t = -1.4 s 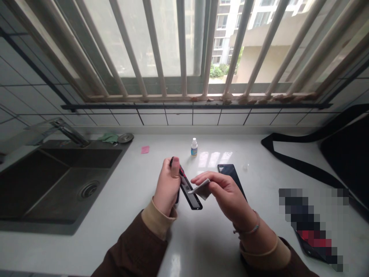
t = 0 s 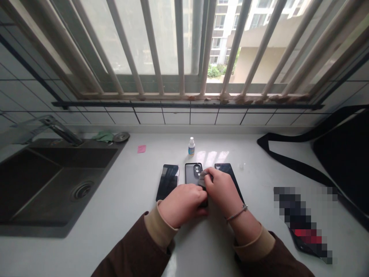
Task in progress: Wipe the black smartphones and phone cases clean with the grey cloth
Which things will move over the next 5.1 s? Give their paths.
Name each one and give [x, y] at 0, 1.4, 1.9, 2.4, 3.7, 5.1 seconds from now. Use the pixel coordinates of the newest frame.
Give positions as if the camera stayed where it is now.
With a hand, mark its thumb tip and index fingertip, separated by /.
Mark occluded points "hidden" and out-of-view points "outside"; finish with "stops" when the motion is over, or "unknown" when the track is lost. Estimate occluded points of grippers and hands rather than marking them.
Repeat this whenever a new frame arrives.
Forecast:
grey cleaning cloth: [202, 178] [232, 158] [227, 161] [236, 157] [187, 172] [203, 158]
black smartphone: [229, 176] [229, 185] [223, 191] [213, 180] [186, 165] [202, 177]
left hand: [207, 212]/[203, 206] [227, 209]/[229, 185] [226, 198]/[227, 194] [209, 183]/[216, 176] [179, 163]/[196, 165] [193, 165]/[205, 159]
right hand: [209, 175]/[204, 176] [233, 159]/[229, 161] [226, 160]/[222, 164] [242, 153]/[239, 155] [187, 192]/[178, 176] [198, 178]/[197, 160]

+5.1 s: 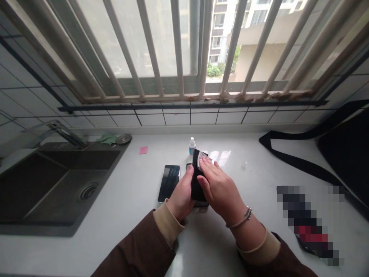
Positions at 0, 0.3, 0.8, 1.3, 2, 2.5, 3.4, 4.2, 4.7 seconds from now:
grey cleaning cloth: [202, 158] [206, 154] [192, 163] [182, 180] [203, 155] [190, 168] [209, 183] [231, 186] hidden
black smartphone: [199, 177] [203, 187] [197, 174] [185, 168] [199, 179] [182, 168] [186, 168] [215, 177] [219, 182]
left hand: [193, 165]/[205, 159] [201, 169]/[211, 162] [183, 163]/[204, 160] [173, 160]/[194, 165] [195, 167]/[201, 164] [174, 162]/[183, 160] [176, 161]/[183, 159] [198, 169]/[201, 169] [212, 189]/[211, 186]
right hand: [198, 178]/[197, 161] [201, 175]/[203, 155] [193, 185]/[186, 168] [186, 202]/[177, 189] [204, 172]/[201, 156] [196, 176]/[189, 172] [207, 163]/[203, 167] [218, 164]/[216, 176] [223, 169]/[223, 180]

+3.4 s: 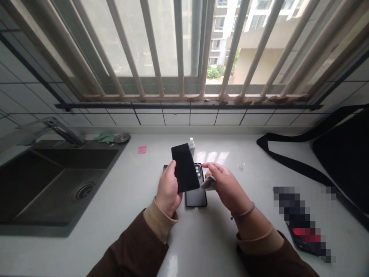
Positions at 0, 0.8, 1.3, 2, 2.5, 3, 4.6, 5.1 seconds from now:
grey cleaning cloth: [209, 183] [230, 186] hidden hidden hidden hidden [213, 162] [203, 155]
black smartphone: [185, 168] [214, 178] [218, 182] [217, 183] [217, 183] [217, 183] stops
left hand: [176, 161]/[183, 159] [198, 169]/[201, 170] [211, 189]/[210, 186] [214, 207]/[215, 193] [214, 207]/[214, 193] [214, 207]/[214, 194] [181, 193]/[191, 186] unknown
right hand: [207, 163]/[203, 167] [217, 165]/[215, 176] [222, 170]/[222, 181] [221, 171]/[224, 181] [222, 171]/[225, 180] [221, 172]/[225, 180] [215, 154]/[213, 160] [207, 150]/[206, 152]

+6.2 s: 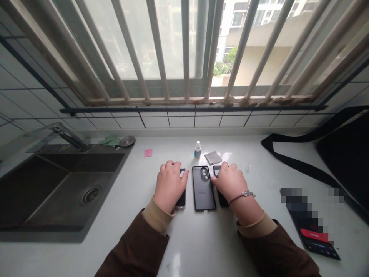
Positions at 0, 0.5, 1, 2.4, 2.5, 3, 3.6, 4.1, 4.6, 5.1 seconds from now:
black smartphone: [221, 187] [205, 182] [199, 186] [205, 189] stops
black smartphone in clear case: [180, 189] [180, 189] [180, 189] [180, 189] [180, 189] [180, 189] [181, 190] [183, 189] [203, 192] [192, 195]
small clear bottle cap: [248, 168] [248, 168] [248, 168] [200, 141] stops
left hand: [186, 171]/[182, 166] [184, 173]/[181, 169] [184, 174]/[180, 170] [184, 173]/[180, 169] [184, 173]/[180, 169] [184, 173]/[180, 169] [185, 180]/[176, 170] [192, 174]/[183, 168] [183, 162]/[189, 167] [168, 157]/[175, 163]
right hand: [215, 176]/[224, 169] [200, 175]/[207, 169] [193, 176]/[200, 169] [200, 142]/[200, 140] [198, 142]/[197, 140] [197, 145]/[196, 145] [197, 146]/[195, 142] [193, 170]/[192, 181] [200, 169]/[190, 177] [192, 177]/[186, 189]

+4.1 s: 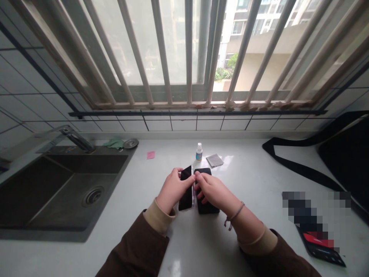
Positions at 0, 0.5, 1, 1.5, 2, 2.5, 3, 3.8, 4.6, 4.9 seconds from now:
black smartphone: [206, 192] [206, 192] [206, 192] [206, 192] [206, 192] [206, 192] [206, 192] [206, 192] [202, 185] [202, 183]
black smartphone in clear case: [186, 188] [196, 186] [184, 179] [194, 176] [193, 174] [192, 171] [190, 173] [190, 174] [179, 175] [179, 178]
left hand: [194, 176]/[184, 170] [185, 164]/[190, 169] [171, 159]/[177, 165] [177, 160]/[175, 173] [174, 159]/[175, 173] [171, 160]/[176, 175] [168, 161]/[172, 177] [190, 166]/[187, 164] [184, 177]/[173, 171] [184, 180]/[172, 177]
right hand: [194, 171]/[193, 183] [202, 171]/[192, 179] [194, 179]/[188, 191] [217, 169]/[205, 188] [213, 169]/[208, 190] [200, 175]/[201, 198] [210, 170]/[201, 196] [199, 176]/[199, 191] [195, 191]/[203, 172] [201, 192]/[206, 170]

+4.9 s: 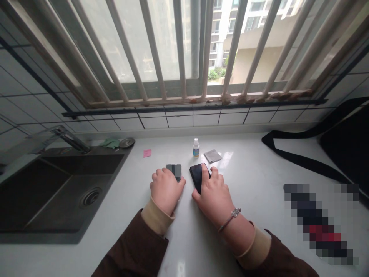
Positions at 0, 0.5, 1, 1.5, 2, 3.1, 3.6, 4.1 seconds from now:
black smartphone: [199, 179] [200, 178] [191, 176] [194, 189] [195, 198] [173, 173] [174, 171] [182, 178]
black smartphone in clear case: [174, 174] [178, 176] [179, 199] stops
left hand: [180, 176]/[168, 174] [185, 180]/[174, 176] [179, 160]/[183, 174] [180, 160]/[188, 166] [192, 165]/[194, 176] [147, 159]/[161, 158] [143, 161]/[160, 156] [160, 157]/[173, 161]
right hand: [198, 188]/[203, 165] [199, 185]/[206, 165] [190, 188]/[193, 164] [203, 164]/[194, 172] [205, 163]/[207, 181] [194, 172]/[194, 197] [179, 190]/[188, 208] [198, 167]/[195, 164]

